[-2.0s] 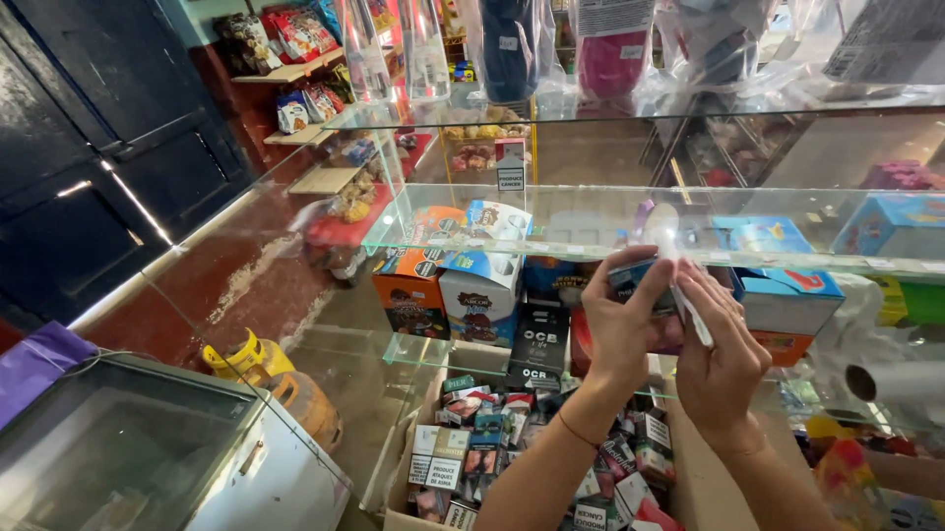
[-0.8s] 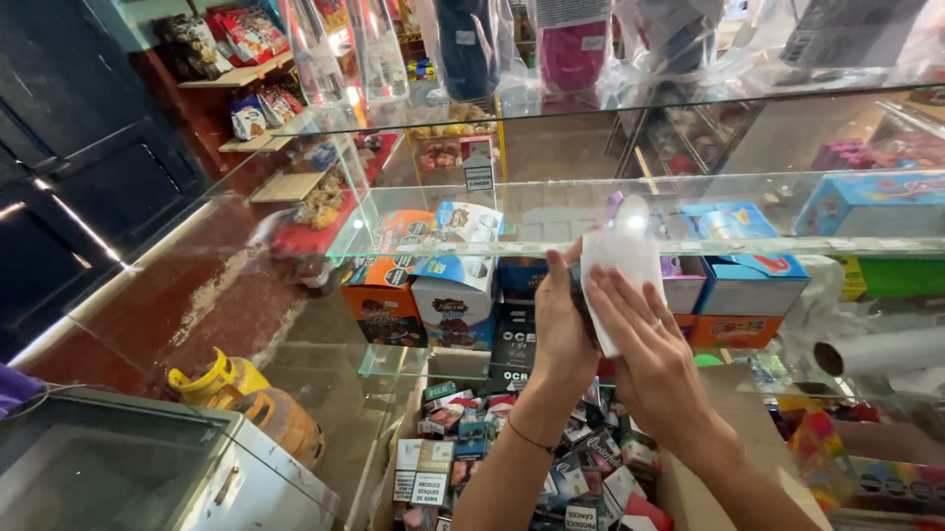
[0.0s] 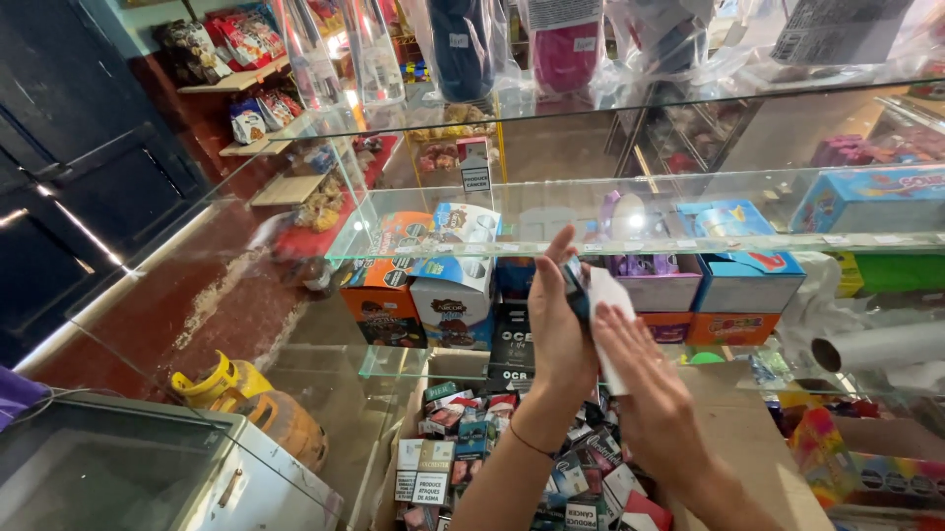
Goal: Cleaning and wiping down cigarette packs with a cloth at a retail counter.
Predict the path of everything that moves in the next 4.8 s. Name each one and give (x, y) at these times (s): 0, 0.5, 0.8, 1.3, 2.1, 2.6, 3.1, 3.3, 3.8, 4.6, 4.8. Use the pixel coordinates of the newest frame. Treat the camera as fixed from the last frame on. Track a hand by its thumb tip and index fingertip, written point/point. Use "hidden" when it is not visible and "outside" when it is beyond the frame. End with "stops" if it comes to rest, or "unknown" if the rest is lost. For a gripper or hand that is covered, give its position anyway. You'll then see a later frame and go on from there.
white wiping cloth: (611, 317) (618, 301) (647, 322) (649, 280) (613, 275) (657, 304) (589, 198) (541, 212) (527, 217) stops
teal cigarette pack: (577, 292) (575, 284) (586, 292) (587, 277) (570, 254) (560, 242) (562, 172) (526, 159) (518, 163) stops
red cigarette pack: (474, 165) (474, 165) (474, 165) (474, 165) (474, 165) (474, 165) (474, 165) (474, 165) (439, 148) (440, 159) (442, 158)
left hand: (540, 263)/(575, 232) (533, 267)/(585, 254) (555, 256)/(557, 248) (576, 258)/(607, 233) (554, 252)/(609, 257) (564, 229)/(559, 215) (496, 152)/(472, 130) (497, 164)/(444, 131) (460, 165)/(414, 122) (450, 182)/(423, 158) (453, 182)/(425, 158)
right hand: (628, 375)/(605, 328) (628, 357)/(592, 310) (670, 366)/(658, 323) (635, 341)/(619, 286) (603, 335)/(566, 296) (690, 273)/(649, 251) (550, 196)/(564, 189) (525, 183)/(533, 170) (515, 183)/(521, 177) stops

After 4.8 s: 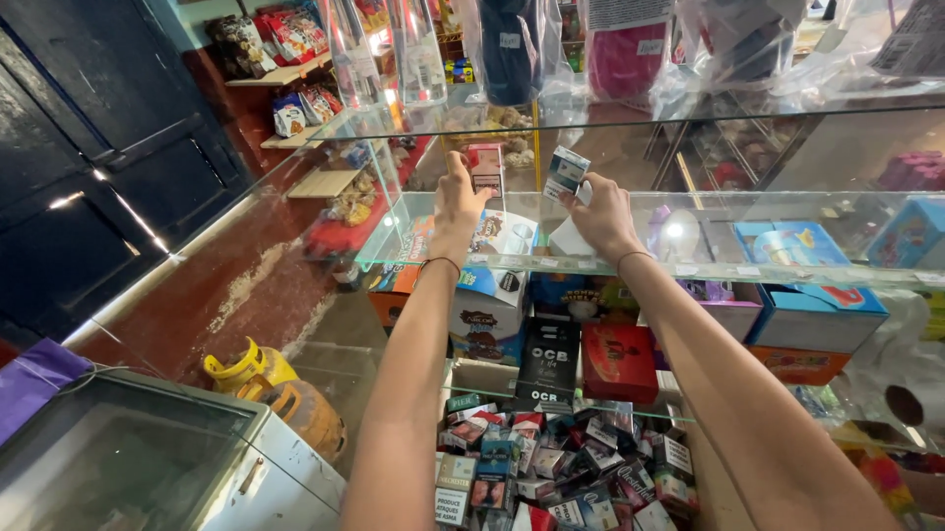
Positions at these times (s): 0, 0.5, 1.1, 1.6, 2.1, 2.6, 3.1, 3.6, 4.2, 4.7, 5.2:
white wiping cloth: (569, 235) (563, 218) (561, 216) (558, 218) (552, 223) (552, 224) (565, 216) (776, 260) (865, 275) (885, 283) (732, 320)
teal cigarette pack: (565, 174) (546, 167) (542, 166) (529, 166) (509, 168) (511, 168) (521, 177) stops
dark blue Chesterfield cigarette pack: hidden hidden hidden hidden hidden hidden hidden hidden (584, 479) (681, 398) hidden
left hand: (492, 192)/(465, 166) (500, 191)/(466, 156) (491, 190)/(466, 158) (493, 190)/(464, 157) (485, 184)/(460, 156) (487, 183)/(466, 160) (491, 181)/(463, 159) (518, 240)/(523, 223) outside/(603, 508) (707, 410)/(709, 390) (677, 305)/(727, 290)
right hand: (559, 196)/(568, 187) (553, 188)/(559, 182) (556, 183)/(561, 184) (547, 185)/(546, 185) (542, 193)/(527, 187) (545, 192)/(529, 182) (558, 176)/(554, 173) (801, 267)/(805, 192) (839, 294)/(814, 264) (856, 289)/(825, 256) (729, 375)/(714, 314)

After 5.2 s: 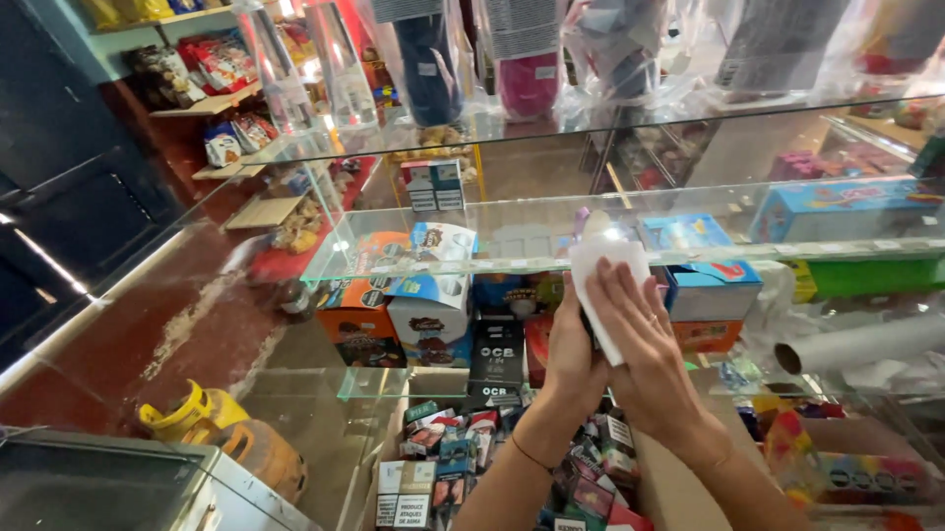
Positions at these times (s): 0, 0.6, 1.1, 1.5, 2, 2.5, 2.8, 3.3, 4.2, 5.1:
white wiping cloth: (608, 283) (594, 289) (595, 293) (632, 337) (608, 309) (611, 358) (658, 353) (623, 307) (596, 337) (622, 307)
dark blue Chesterfield cigarette pack: hidden hidden (580, 344) (577, 314) (581, 308) (584, 302) (578, 309) (577, 304) (574, 295) (583, 310)
left hand: (571, 278)/(612, 263) (568, 290)/(609, 269) (560, 297)/(606, 282) (549, 290)/(580, 275) (602, 310)/(614, 284) (569, 294)/(580, 272) (566, 283)/(575, 277) (569, 292)/(598, 275) (541, 279)/(569, 257) (610, 321)/(571, 257)
right hand: (612, 329)/(594, 280) (596, 347)/(586, 295) (593, 349)/(579, 297) (654, 383)/(638, 335) (627, 368)/(606, 311) (627, 416)/(601, 362) (679, 379)/(674, 335) (607, 370)/(592, 301) (615, 394)/(567, 344) (621, 326)/(605, 281)

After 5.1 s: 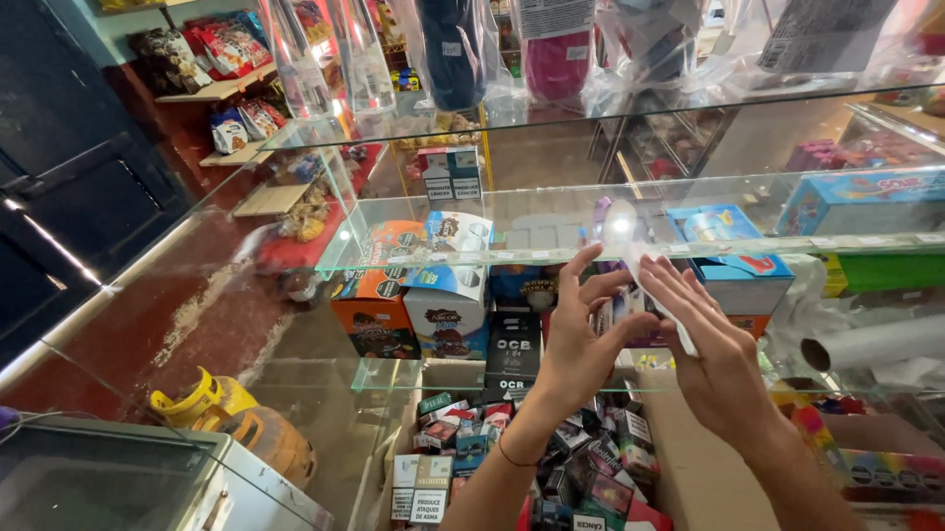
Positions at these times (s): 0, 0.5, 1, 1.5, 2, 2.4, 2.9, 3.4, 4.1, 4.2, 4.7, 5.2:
white wiping cloth: (663, 302) (676, 286) (664, 335) (666, 280) (576, 206) (553, 195) (551, 199) (544, 225) (538, 211) (542, 213) (622, 225) (625, 225)
dark blue Chesterfield cigarette pack: (620, 305) (629, 289) (624, 294) (646, 230) (550, 168) (526, 164) (524, 168) (501, 169) (493, 170) stops
left hand: (650, 317)/(606, 249) (650, 315)/(608, 257) (635, 291)/(609, 249) (544, 249)/(525, 217) (452, 214)/(445, 201) (453, 218)/(452, 206) (451, 219)/(453, 211) (452, 218)/(453, 214) (449, 218)/(447, 211) (453, 219)/(447, 210) (602, 460)/(605, 430) (636, 442)/(635, 416)
right hand: (661, 323)/(645, 275) (682, 307)/(662, 266) (611, 323)/(629, 290) (645, 246)/(659, 240) (550, 186)/(560, 175) (532, 181)/(538, 170) (535, 181)/(539, 177) (516, 187)/(516, 180) (514, 180)/(520, 159) (514, 200)/(524, 163) (662, 226)/(625, 206) (656, 228)/(614, 211)

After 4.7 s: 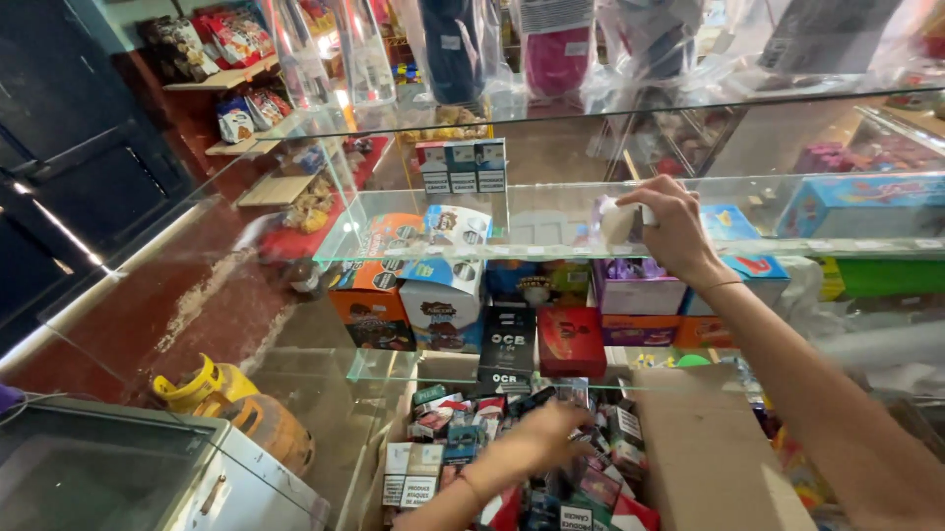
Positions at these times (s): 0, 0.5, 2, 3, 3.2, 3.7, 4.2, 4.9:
white wiping cloth: (619, 223) (622, 222) (574, 313) (649, 321) (696, 306) (694, 297) (601, 315) (615, 303)
pink multicolor Marlboro cigarette pack: hidden (611, 403) (561, 273) (601, 301) (633, 290) (611, 285) (617, 263) (619, 261)
left hand: (590, 454)/(594, 425) (626, 439)/(627, 413) (519, 255)/(573, 239) (587, 278)/(591, 283) (612, 290)/(632, 288) (573, 267)/(611, 247) (577, 273)/(622, 275) (579, 278)/(614, 266)
right hand: (659, 224)/(622, 203) (653, 226)/(612, 208) (545, 387)/(546, 314) (637, 329)/(634, 296) (656, 298)/(663, 260) (707, 314)/(686, 270) (593, 357)/(581, 318) (611, 358)/(590, 311)

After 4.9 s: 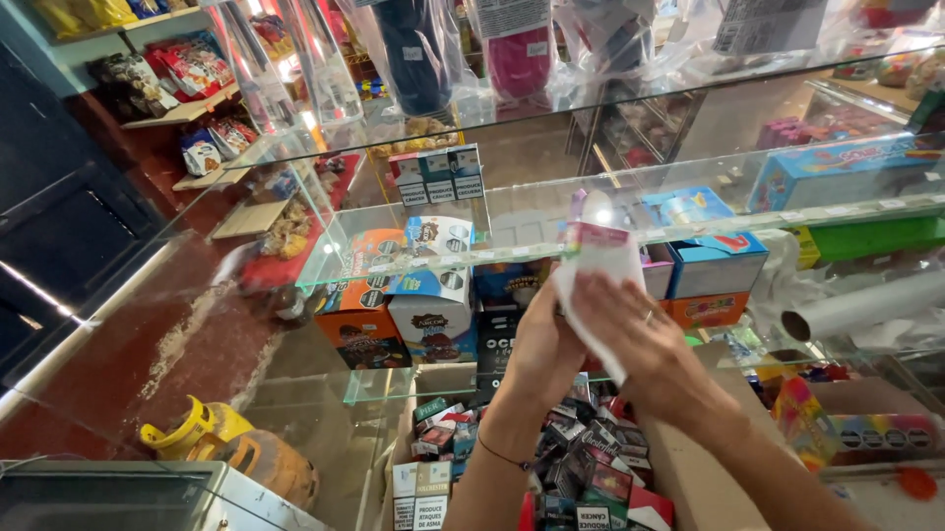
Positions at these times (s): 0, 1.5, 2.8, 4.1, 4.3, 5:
white wiping cloth: (598, 295) (583, 293) (580, 291) (631, 205) (626, 200) (618, 210)
pink multicolor Marlboro cigarette pack: (596, 254) (574, 246) (546, 256) (614, 164) (593, 158) (585, 154)
left hand: (560, 274)/(593, 259) (549, 258)/(587, 261) (529, 249)/(566, 260) (539, 256)/(526, 232) (544, 260)/(525, 237) (543, 268)/(526, 243)
right hand: (600, 350)/(575, 306) (567, 337)/(571, 282) (581, 351)/(552, 325) (604, 193)/(619, 170) (599, 176)/(611, 159) (602, 171)/(604, 165)

